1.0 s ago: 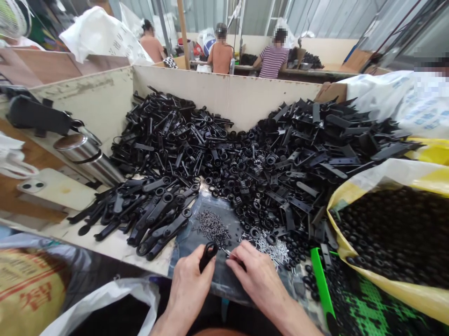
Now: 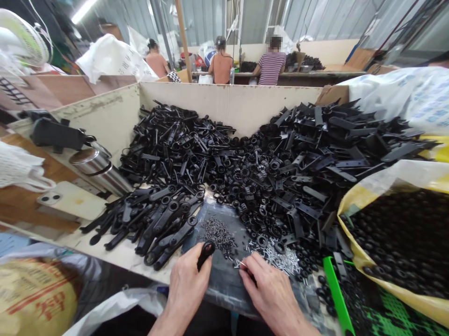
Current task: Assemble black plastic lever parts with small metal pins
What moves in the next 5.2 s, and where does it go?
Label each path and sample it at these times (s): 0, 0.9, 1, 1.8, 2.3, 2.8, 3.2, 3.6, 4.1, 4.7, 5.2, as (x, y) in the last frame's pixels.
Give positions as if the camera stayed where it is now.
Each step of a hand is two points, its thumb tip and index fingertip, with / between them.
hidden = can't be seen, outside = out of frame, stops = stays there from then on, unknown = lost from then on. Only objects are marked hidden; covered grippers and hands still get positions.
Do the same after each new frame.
black plastic lever with ring end: (204, 256) (207, 263) (210, 260) (205, 283) (202, 273) (201, 266) (199, 270) (196, 276) (204, 281) (213, 281) (220, 286)
small silver metal pin: (241, 264) (243, 263) (242, 263) (227, 268) (217, 272) (223, 266) (233, 262) (234, 266) (235, 272) (236, 280) hidden
left hand: (208, 252)/(211, 250) (207, 260)/(211, 265) (208, 259)/(213, 262) (213, 277)/(216, 278) (206, 269)/(209, 275) (209, 262)/(208, 273) (211, 266)/(209, 277) (213, 271)/(212, 280) (222, 277)/(223, 290) (233, 276)/(231, 285) (240, 285)/(236, 293)
right hand: (245, 264)/(243, 273) (247, 264)/(245, 271) (247, 264)/(244, 272) (217, 270)/(222, 285) (218, 269)/(215, 277) (225, 263)/(222, 265) (239, 265)/(235, 268) (253, 271)/(250, 275) (249, 274)/(246, 280) (239, 279)/(237, 287) (241, 288)/(238, 297)

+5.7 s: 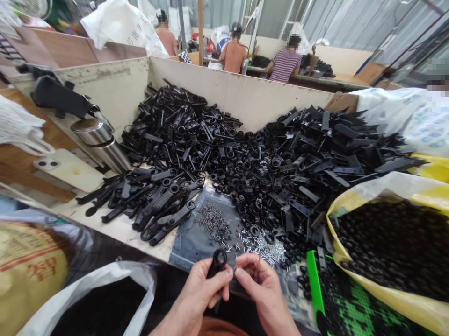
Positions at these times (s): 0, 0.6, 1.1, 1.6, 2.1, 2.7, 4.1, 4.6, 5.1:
black plastic lever with ring end: (217, 268) (217, 268) (220, 264) (223, 266) (223, 266) (224, 262) (220, 262) (215, 254) (222, 242)
small silver metal pin: hidden (233, 273) (235, 265) (244, 263) hidden hidden hidden hidden hidden
left hand: (236, 266)/(232, 276) (230, 270)/(228, 273) (235, 263)/(231, 273) (234, 285)/(236, 265) (229, 281)/(230, 254) (229, 263)/(230, 274) (225, 257)/(225, 263) (226, 256)/(220, 250) (232, 239)/(228, 237)
right hand: (238, 270)/(237, 265) (236, 272)/(236, 269) (239, 270)/(237, 272) (245, 265)/(245, 268) (235, 261)/(233, 263) (237, 269)/(226, 266) (242, 277)/(226, 262) (231, 273)/(222, 263) (280, 214)/(275, 212)

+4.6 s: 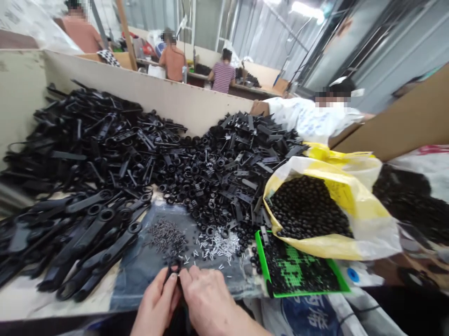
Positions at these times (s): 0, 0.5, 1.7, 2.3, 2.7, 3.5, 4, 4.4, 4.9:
black plastic lever with ring end: (172, 276) (176, 260) (167, 266) (173, 268) (177, 267) (181, 266) (184, 278) (182, 284) (145, 255)
flat black plastic lever cover: hidden hidden (178, 261) (181, 253) (181, 267) (185, 270) (184, 280) (179, 287) (143, 260)
left hand: (182, 273)/(179, 269) (183, 254)/(185, 251) (177, 255)/(175, 249) (184, 257)/(184, 247) (176, 261)/(185, 247) (185, 259)/(189, 249) (187, 270)/(188, 257) (182, 290)/(175, 255) (141, 264)/(149, 254)
right hand: (192, 289)/(182, 283) (230, 211)/(226, 210) (187, 281)/(183, 262) (203, 264)/(188, 259) (200, 283)/(182, 280) (196, 287)/(182, 288) (196, 276)/(193, 271) (180, 281)/(190, 286) (169, 259)/(167, 258)

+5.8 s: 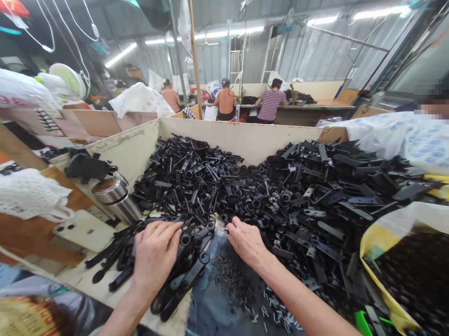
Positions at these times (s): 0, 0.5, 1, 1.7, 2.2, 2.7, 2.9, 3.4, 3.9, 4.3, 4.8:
black plastic lever with ring end: hidden hidden (224, 198) outside outside outside outside outside outside outside outside
small black plastic ring: (227, 230) (245, 244) (271, 270) (276, 333) outside outside outside outside outside outside outside
left hand: (179, 230)/(183, 226) (221, 202)/(216, 197) (228, 206)/(223, 210) outside outside outside outside outside outside outside outside
right hand: (230, 233)/(228, 235) (246, 239)/(240, 241) (281, 266)/(271, 266) outside/(269, 319) outside/(270, 335) outside outside outside outside outside outside

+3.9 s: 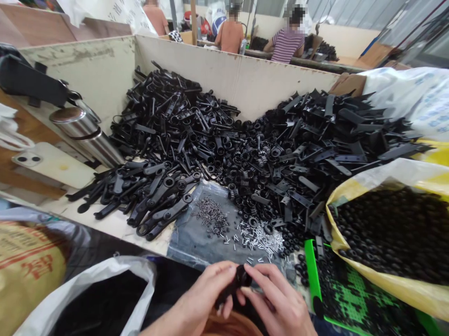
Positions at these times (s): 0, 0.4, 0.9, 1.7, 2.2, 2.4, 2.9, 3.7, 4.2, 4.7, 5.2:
black plastic lever with ring end: (229, 287) (227, 285) (231, 286) (228, 280) (225, 270) (223, 266) (217, 281) (214, 297) (204, 240) (193, 246) (177, 243)
small black plastic ring: (244, 275) (250, 271) (242, 274) (237, 273) (233, 263) (231, 259) (224, 261) (225, 277) (208, 235) (198, 242) (180, 235)
thin metal pick: hidden hidden hidden hidden (247, 255) (249, 256) (237, 251) hidden hidden hidden hidden
small silver metal pin: hidden hidden hidden hidden hidden hidden hidden hidden (236, 247) (216, 235) (201, 233)
left hand: (237, 267)/(243, 275) (236, 264)/(243, 271) (237, 265)/(238, 268) (240, 277)/(247, 270) (225, 267)/(236, 250) (226, 270)/(229, 250) (226, 268)/(226, 257) (226, 279)/(228, 291) (205, 241)/(207, 245) (196, 245)/(198, 250) (195, 236)/(191, 243)
right hand: (254, 289)/(244, 270) (255, 280)/(248, 260) (253, 286)/(241, 269) (249, 295)/(245, 257) (236, 257)/(227, 243) (238, 258)/(227, 245) (228, 257)/(218, 252) (226, 280)/(215, 267) (239, 247)/(235, 251) (218, 239)/(212, 243) (203, 234)/(202, 241)

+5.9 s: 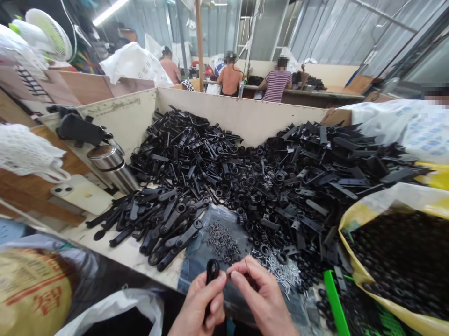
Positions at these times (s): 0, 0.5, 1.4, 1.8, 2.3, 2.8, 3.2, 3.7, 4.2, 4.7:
black plastic lever with ring end: (211, 277) (218, 279) (241, 295) (239, 293) (238, 290) (233, 284) (233, 285) (232, 286) stops
small black plastic ring: (213, 268) (220, 270) (244, 278) (242, 277) (241, 277) (236, 275) (236, 276) (235, 277) stops
thin metal pick: (247, 267) (255, 269) hidden hidden hidden hidden (239, 290) (236, 288) (236, 290) (234, 286)
left hand: (225, 271)/(222, 284) (235, 276)/(231, 286) (253, 318)/(255, 295) (248, 320)/(255, 291) (241, 305)/(247, 292) (240, 284)/(239, 287) (241, 284)/(240, 290) (241, 285)/(237, 288) unknown
right hand: (234, 270)/(228, 280) (239, 276)/(235, 283) (258, 287)/(253, 283) (251, 292)/(246, 288) (250, 296)/(241, 291) (262, 301)/(247, 277) (251, 301)/(241, 305) (251, 308)/(239, 304) (246, 302)/(240, 314) (243, 297)/(240, 311)

